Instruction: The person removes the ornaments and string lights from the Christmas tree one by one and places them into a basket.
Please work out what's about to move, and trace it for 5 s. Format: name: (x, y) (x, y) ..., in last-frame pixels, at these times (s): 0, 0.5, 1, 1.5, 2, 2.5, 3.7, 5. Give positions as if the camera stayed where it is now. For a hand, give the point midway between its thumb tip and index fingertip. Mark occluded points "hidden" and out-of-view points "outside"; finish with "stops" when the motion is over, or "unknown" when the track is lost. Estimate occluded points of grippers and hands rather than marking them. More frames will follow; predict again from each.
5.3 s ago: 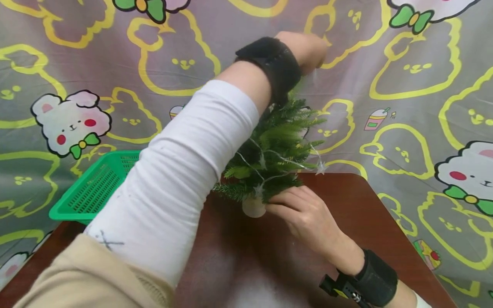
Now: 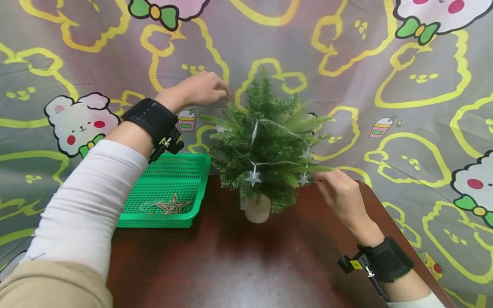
star string lights: (260, 141) (259, 140) (257, 139) (250, 137) (251, 141) (259, 144) (261, 161) (263, 167)
left hand: (227, 95) (222, 93) (224, 85) (215, 88) (218, 68) (238, 115) (236, 121) (235, 119)
right hand: (316, 181) (316, 183) (314, 186) (310, 196) (299, 205) (289, 210) (267, 217) (345, 178)

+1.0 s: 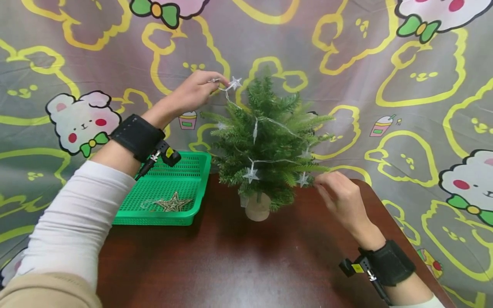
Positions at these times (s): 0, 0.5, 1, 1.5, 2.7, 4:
star string lights: (257, 137) (251, 135) (252, 139) (260, 142) (262, 159) (264, 165)
left hand: (225, 83) (216, 86) (219, 66) (239, 113) (237, 119) (236, 118)
right hand: (315, 184) (310, 194) (299, 202) (289, 207) (268, 214) (345, 176)

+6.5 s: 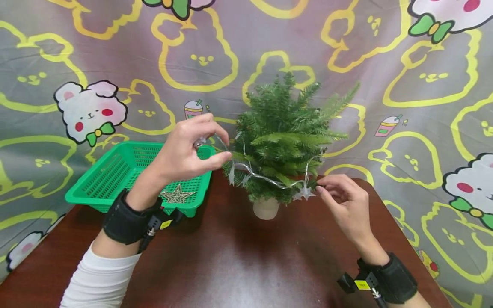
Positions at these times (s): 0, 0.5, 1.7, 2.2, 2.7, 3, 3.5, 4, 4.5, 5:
star string lights: (257, 174) (257, 175) (265, 180) (265, 179) (268, 179) (266, 177) (262, 170) (263, 170) (261, 169) (259, 167)
left hand: (229, 149) (227, 154) (247, 176) (241, 183) (245, 170) (241, 168) (250, 169) (238, 162) (242, 160) (238, 155)
right hand: (320, 187) (319, 187) (316, 193) (311, 196) (302, 204) (296, 208) (304, 202) (331, 177) (352, 156) (345, 154)

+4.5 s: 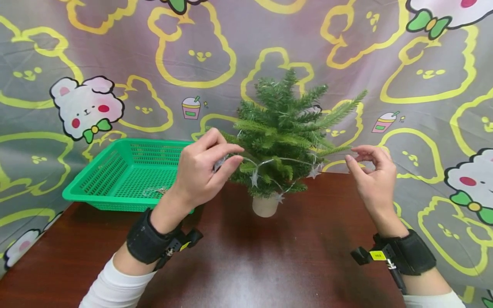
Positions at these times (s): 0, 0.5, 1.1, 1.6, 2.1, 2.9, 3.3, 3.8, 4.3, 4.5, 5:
star string lights: (260, 165) (258, 164) (266, 161) (270, 161) (273, 165) (275, 170) (278, 170) (275, 173) (277, 170) stops
left hand: (241, 156) (237, 152) (231, 153) (235, 141) (243, 152) (245, 157) (249, 166) (259, 156) (257, 174) stops
right hand: (349, 153) (342, 150) (345, 163) (346, 171) (345, 174) (340, 183) (337, 186) (332, 192) (326, 198) (324, 199) (318, 204)

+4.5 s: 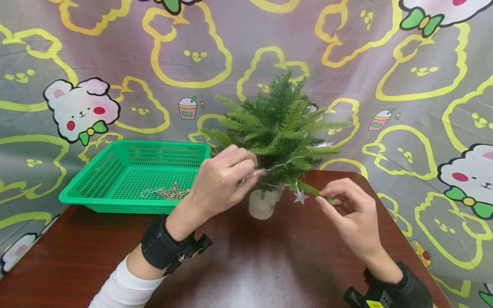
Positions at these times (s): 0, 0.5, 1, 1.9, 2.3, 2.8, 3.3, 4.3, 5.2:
star string lights: (273, 169) (273, 167) (270, 171) (271, 170) (270, 168) (268, 164) (267, 162) (264, 164) (262, 163)
left hand: (255, 174) (255, 176) (264, 170) (268, 174) (262, 168) (257, 164) (252, 166) (252, 158) (247, 156)
right hand: (320, 198) (314, 203) (317, 200) (324, 165) (318, 169) (315, 174) (308, 184) (292, 190) (334, 166)

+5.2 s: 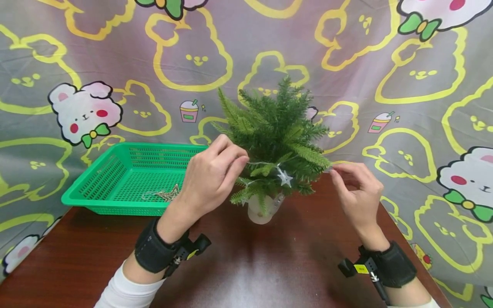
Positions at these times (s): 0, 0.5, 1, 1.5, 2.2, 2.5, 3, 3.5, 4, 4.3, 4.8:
star string lights: (262, 165) (260, 164) (257, 161) (250, 166) (258, 182) (257, 188) (260, 189) (254, 188) (254, 190) (251, 195) (250, 190)
left hand: (247, 159) (247, 159) (243, 155) (238, 154) (255, 166) (257, 168) (245, 198) (241, 201) (238, 191) (240, 189) (248, 190)
right hand: (334, 169) (325, 165) (325, 173) (322, 182) (315, 190) (309, 194) (299, 202) (296, 202) (290, 206) (287, 207) (313, 200)

